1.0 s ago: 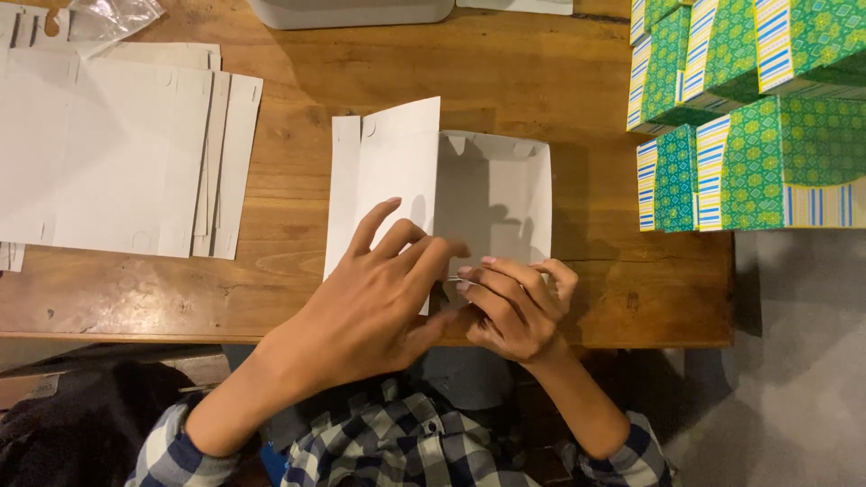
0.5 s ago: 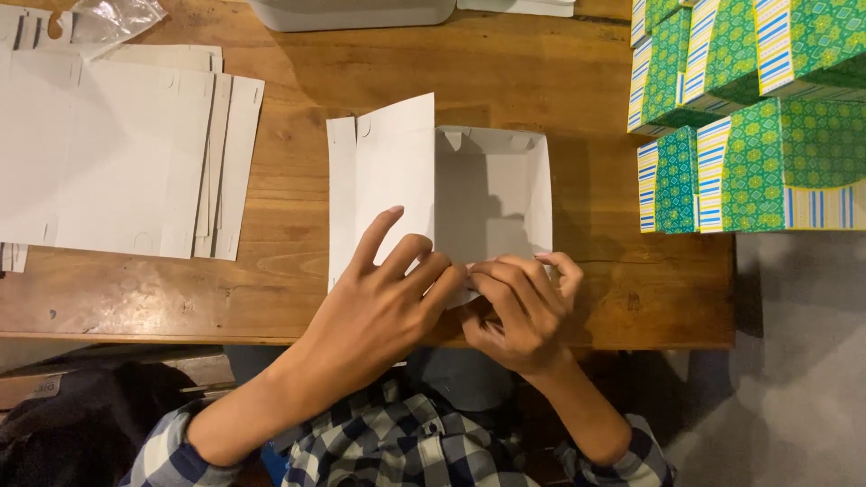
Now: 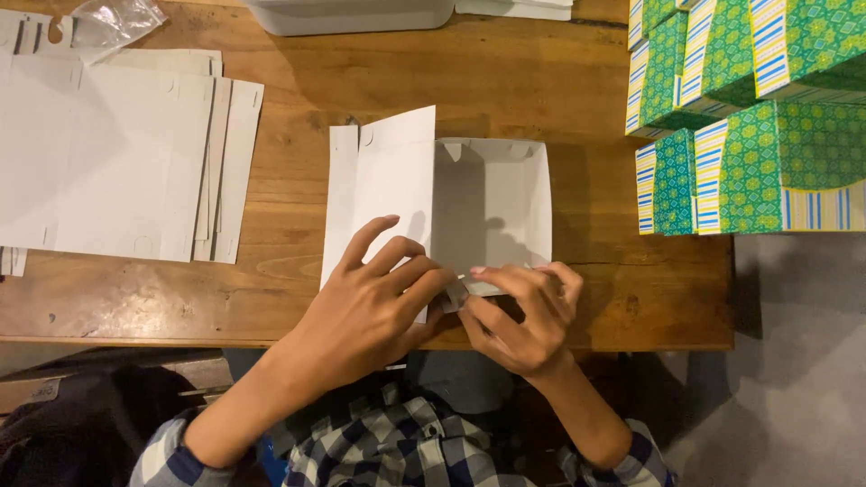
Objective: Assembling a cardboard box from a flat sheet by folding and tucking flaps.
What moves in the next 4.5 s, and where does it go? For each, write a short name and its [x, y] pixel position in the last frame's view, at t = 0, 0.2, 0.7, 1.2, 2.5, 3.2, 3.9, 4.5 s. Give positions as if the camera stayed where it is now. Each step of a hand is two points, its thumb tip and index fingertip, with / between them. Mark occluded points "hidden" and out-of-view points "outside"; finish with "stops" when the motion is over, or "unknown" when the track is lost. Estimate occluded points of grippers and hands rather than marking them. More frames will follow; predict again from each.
left hand: [449, 299]/[440, 283] [444, 295]/[441, 294] [446, 290]/[449, 288] [438, 287]/[449, 284] [462, 316]/[459, 292] [454, 307]/[450, 294] [458, 310]/[459, 284] [428, 297]/[454, 285]
right hand: [472, 284]/[469, 300] [459, 293]/[456, 303] [467, 301]/[462, 310] [463, 301]/[456, 308] [481, 300]/[471, 312] [453, 306]/[456, 311] [471, 300]/[470, 301] [465, 298]/[466, 311]

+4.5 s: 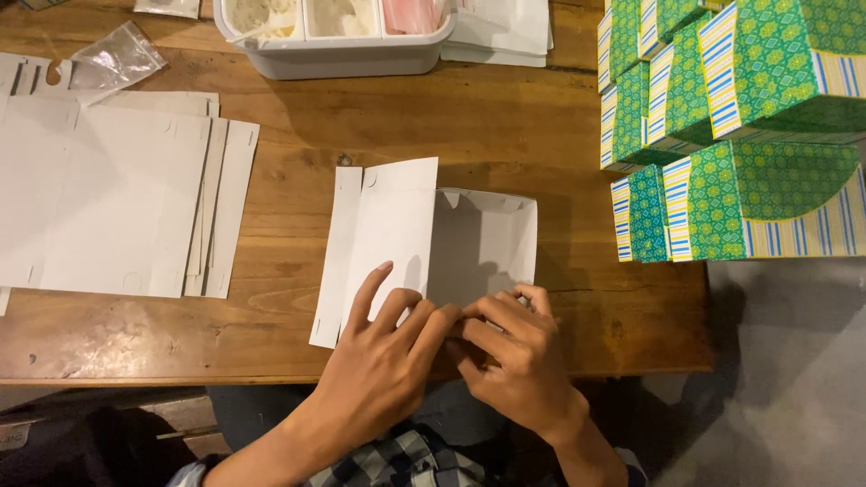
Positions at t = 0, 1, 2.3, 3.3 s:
white cardboard box with open lid: [432, 257] [428, 265] [435, 260] [439, 219]
left hand: [422, 329]/[447, 315] [428, 345]/[462, 299] [356, 300]/[375, 290] [362, 173]/[332, 114]
right hand: [457, 328]/[459, 341] [453, 332]/[462, 346] [544, 230]/[524, 247] [549, 198]/[562, 242]

